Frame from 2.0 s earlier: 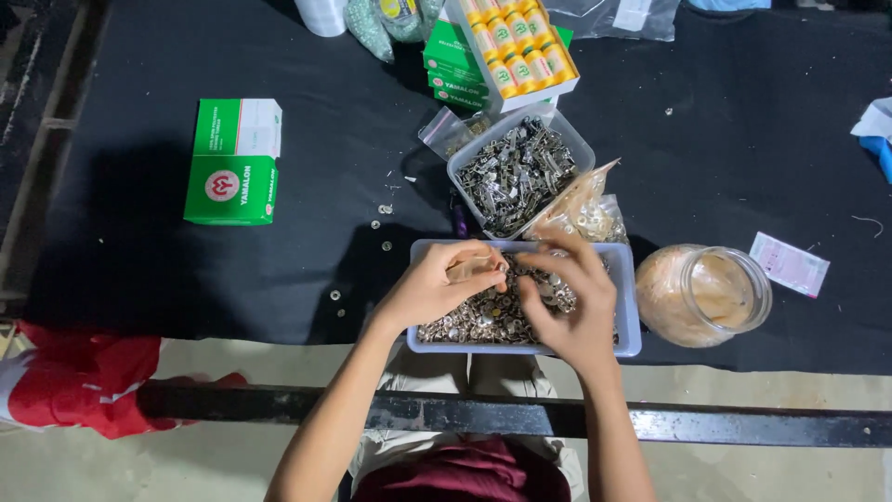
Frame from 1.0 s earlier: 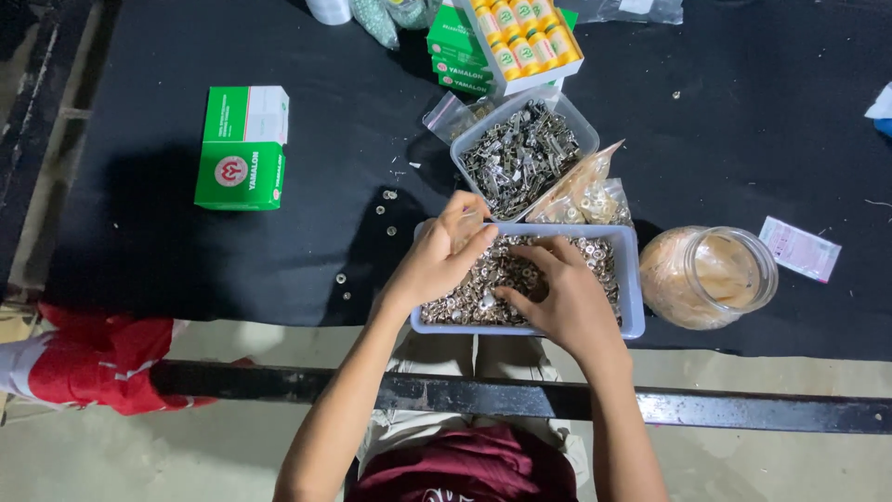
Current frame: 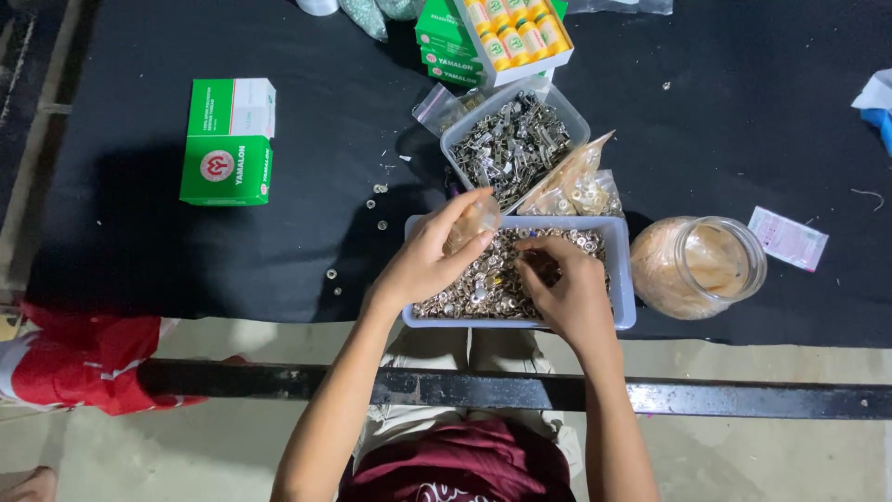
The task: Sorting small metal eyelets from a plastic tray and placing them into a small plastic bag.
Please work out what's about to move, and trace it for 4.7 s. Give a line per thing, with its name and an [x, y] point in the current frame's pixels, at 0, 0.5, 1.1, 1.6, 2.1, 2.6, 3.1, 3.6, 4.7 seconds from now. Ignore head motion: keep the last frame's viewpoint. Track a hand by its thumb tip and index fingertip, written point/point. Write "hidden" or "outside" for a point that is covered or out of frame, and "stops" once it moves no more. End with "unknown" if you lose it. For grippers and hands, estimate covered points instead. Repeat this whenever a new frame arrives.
small clear plastic bag: [472, 223] [471, 234] [466, 226] [428, 218] [418, 232] [426, 236] [446, 238] [449, 238] [460, 252]
left hand: [492, 238]/[492, 194] [496, 246]/[497, 225] [456, 212]/[485, 199] [401, 202]/[437, 178] [406, 221]/[424, 189] [402, 232]/[448, 199] [463, 246]/[473, 213] [459, 242]/[471, 210] [482, 267]/[480, 226]
right hand: [520, 264]/[516, 245] [527, 260]/[523, 236] [523, 265]/[517, 247] [448, 312]/[439, 271] [462, 294]/[449, 275] [497, 272]/[487, 247] [511, 267]/[493, 230] [501, 264]/[498, 229] [512, 259]/[517, 247]

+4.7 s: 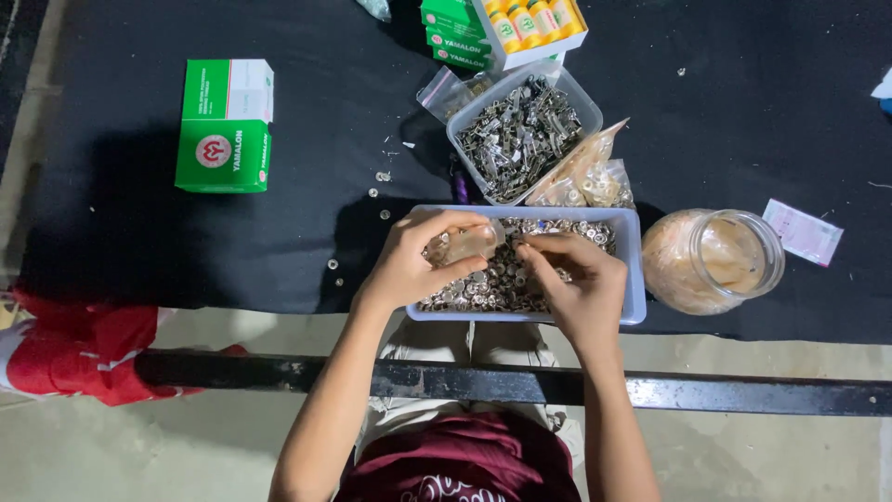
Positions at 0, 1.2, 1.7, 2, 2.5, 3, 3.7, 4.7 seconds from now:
left hand: [490, 260]/[488, 216] [488, 247]/[490, 215] [486, 246]/[486, 215] [485, 244]/[487, 214] [484, 245]/[486, 216] [485, 248]/[485, 216] [489, 249]/[489, 214] [467, 223]/[481, 208]
right hand: [521, 251]/[526, 238] [495, 282]/[488, 263] [504, 260]/[505, 250] [494, 279]/[487, 261] [494, 274]/[487, 265] [492, 276]/[492, 266] [490, 277]/[489, 265] [496, 259]/[521, 224]

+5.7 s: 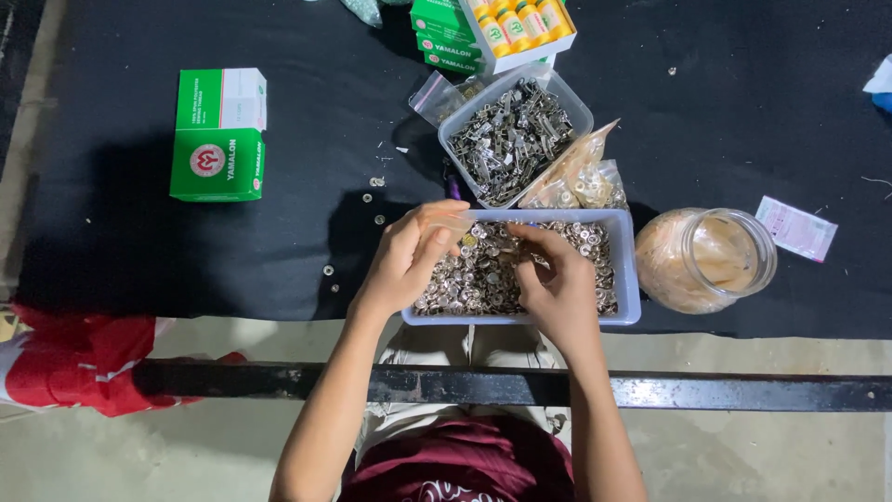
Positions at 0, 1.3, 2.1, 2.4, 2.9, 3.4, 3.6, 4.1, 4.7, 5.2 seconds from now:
small clear plastic bag: [445, 231] [433, 233] [446, 230] [451, 228] [449, 229] [453, 233] [451, 234] [451, 234] [456, 234] [491, 232]
left hand: [445, 230]/[465, 217] [438, 249]/[453, 196] [439, 233]/[459, 201] [455, 238]/[468, 199] [454, 234]/[472, 204] [453, 233]/[471, 206] [453, 234]/[471, 206] [456, 236]/[472, 205] [450, 230]/[473, 211] [484, 231]/[503, 219]
right hand: [527, 263]/[512, 227] [495, 306]/[524, 256] [517, 267]/[541, 226] [529, 259]/[527, 236] [531, 267]/[523, 240] [532, 260]/[522, 244] [542, 263]/[525, 243] [514, 269]/[506, 252] [516, 303]/[542, 261] [514, 266]/[522, 245]

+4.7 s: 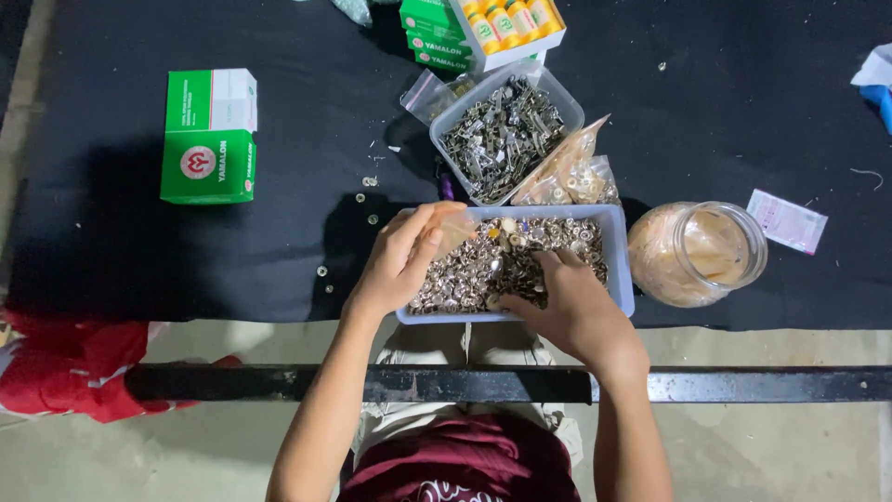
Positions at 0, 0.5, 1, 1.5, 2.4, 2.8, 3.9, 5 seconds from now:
small clear plastic bag: [449, 231] [483, 228] [489, 234] [488, 247] [489, 245] [488, 243] [488, 243] [487, 233]
left hand: [442, 227]/[465, 207] [476, 227]/[495, 216] [509, 253]/[495, 227] [500, 256]/[510, 241] [508, 252]/[515, 229] [509, 249]/[514, 231] [501, 252]/[514, 229] [507, 233]/[519, 223]
right hand: [510, 299]/[535, 257] [507, 262]/[516, 242] [536, 279]/[514, 243] [524, 267]/[519, 243] [543, 256]/[523, 225] [530, 246]/[516, 229] [536, 242]/[523, 228] [530, 246]/[525, 246]

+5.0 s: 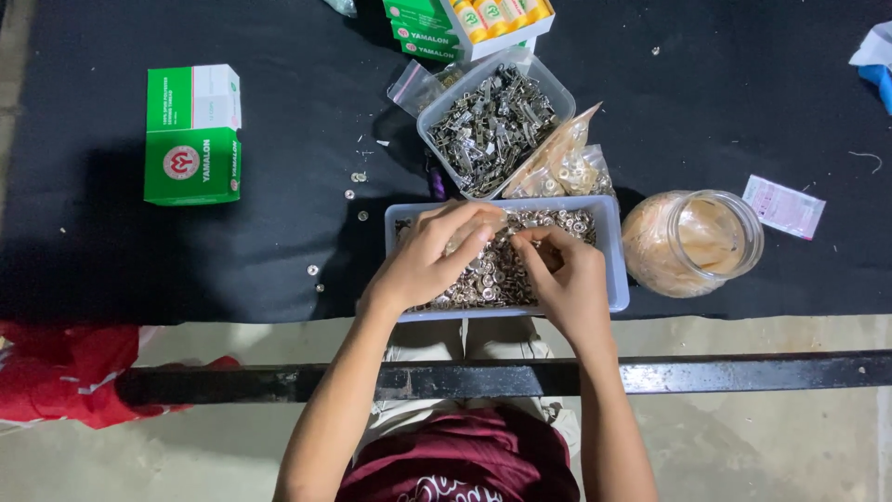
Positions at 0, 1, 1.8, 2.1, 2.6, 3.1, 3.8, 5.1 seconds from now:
small clear plastic bag: [474, 231] [485, 241] [488, 252] [488, 243] [484, 237] [488, 234] [480, 223] [469, 230]
left hand: [493, 231]/[506, 220] [510, 255]/[513, 226] [511, 271]/[519, 227] [509, 258]/[515, 228] [481, 228]/[489, 224] [491, 227]/[501, 235] [482, 218]/[496, 211] [489, 232]/[504, 205]
right hand: [519, 242]/[515, 243] [527, 243]/[521, 236] [551, 244]/[533, 211] [536, 246]/[529, 199] [495, 263]/[501, 233] [491, 277]/[507, 245] [523, 265]/[508, 228] [522, 234]/[510, 225]

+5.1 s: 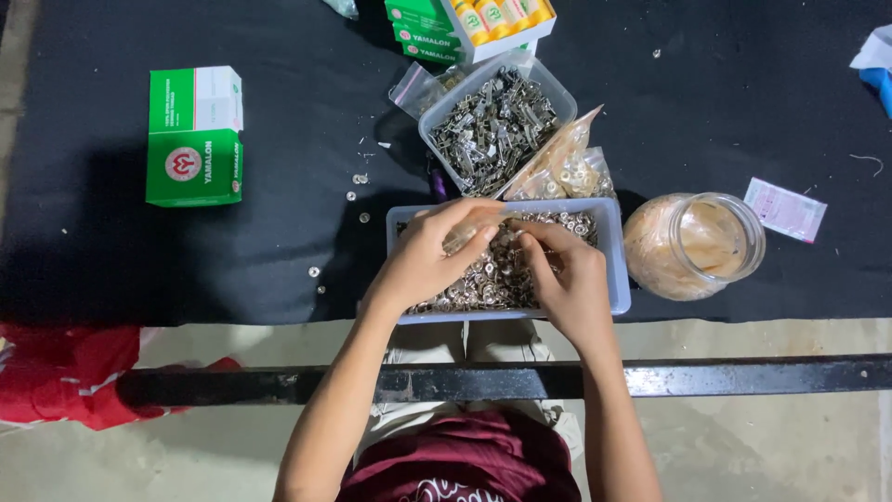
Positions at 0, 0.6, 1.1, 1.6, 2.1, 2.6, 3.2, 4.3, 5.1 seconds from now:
small clear plastic bag: [471, 230] [474, 232] [473, 235] [460, 225] [399, 202] [466, 222] [481, 236] [478, 237] [472, 234]
left hand: [491, 232]/[507, 205] [504, 249]/[502, 209] [496, 246]/[507, 221] [486, 225]/[492, 204] [429, 195]/[440, 183] [480, 230]/[494, 208] [493, 248]/[507, 221] [495, 256]/[496, 227] [490, 244]/[499, 220]
right hand: [525, 234]/[513, 225] [507, 251]/[503, 237] [516, 252]/[509, 238] [485, 274]/[488, 241] [447, 302]/[446, 244] [509, 261]/[508, 234] [524, 261]/[512, 223] [529, 258]/[506, 236] [520, 255]/[512, 238]

